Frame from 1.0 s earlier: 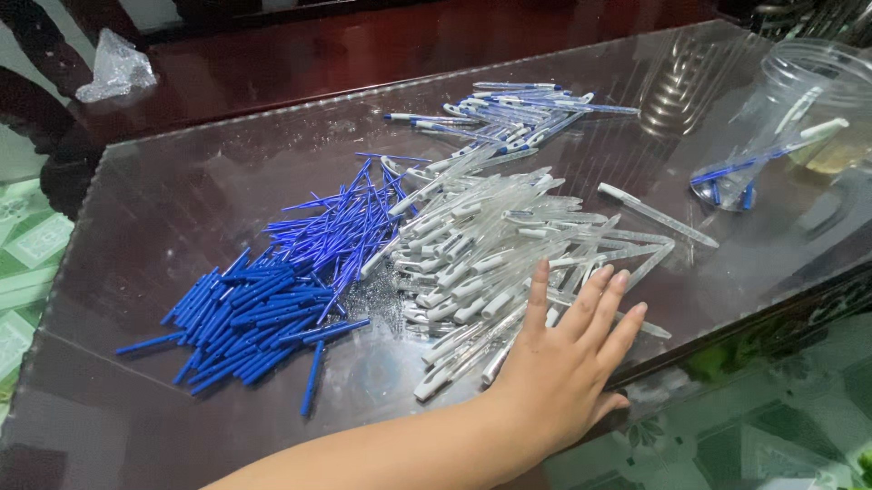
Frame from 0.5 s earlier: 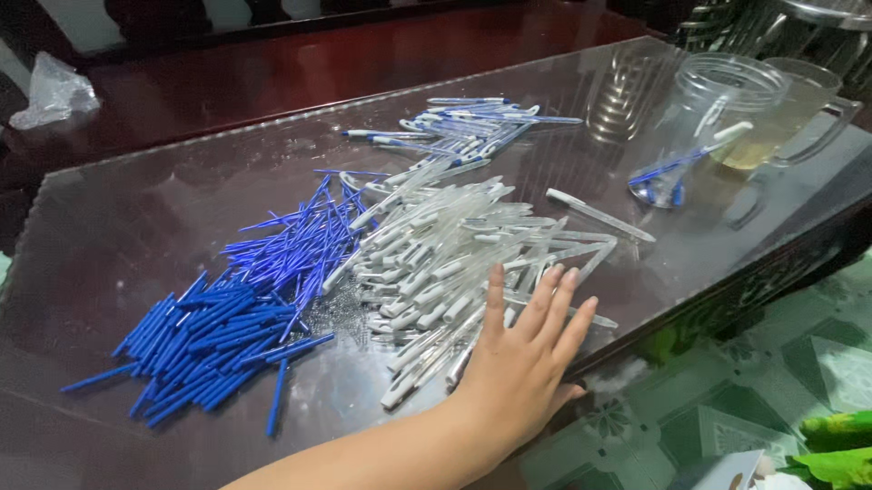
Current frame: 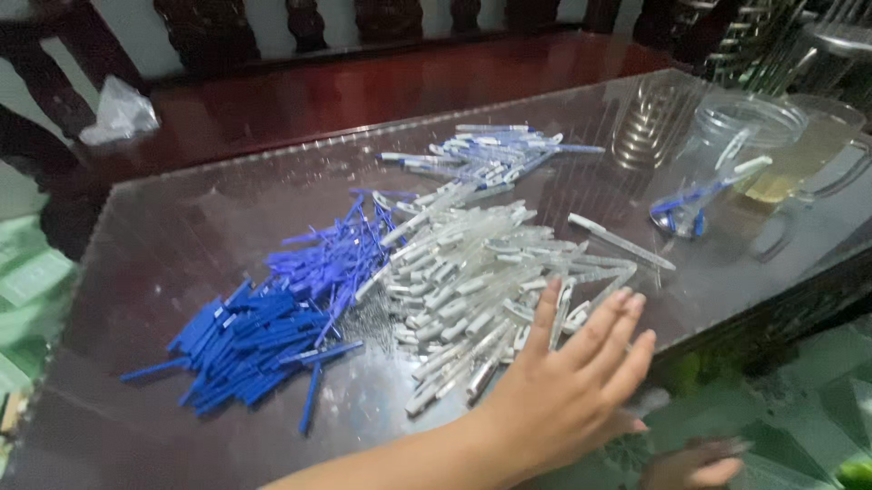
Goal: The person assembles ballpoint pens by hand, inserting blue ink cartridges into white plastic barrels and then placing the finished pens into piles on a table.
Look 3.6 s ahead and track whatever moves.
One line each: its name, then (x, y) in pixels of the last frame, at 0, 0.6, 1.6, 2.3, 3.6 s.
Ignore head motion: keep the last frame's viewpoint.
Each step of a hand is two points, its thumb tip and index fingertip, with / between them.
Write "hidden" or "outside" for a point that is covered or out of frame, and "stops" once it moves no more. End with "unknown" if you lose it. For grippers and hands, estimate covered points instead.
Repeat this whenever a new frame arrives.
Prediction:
clear pen barrel with white grip: hidden hidden (423, 151) (440, 132) (405, 200)
blue ink cartridge: hidden hidden (398, 160) (295, 188) hidden
left hand: (648, 430)/(644, 334) (422, 279)/(396, 257) (325, 208)/(338, 210) (246, 201)/(256, 240) (315, 269)/(312, 298)

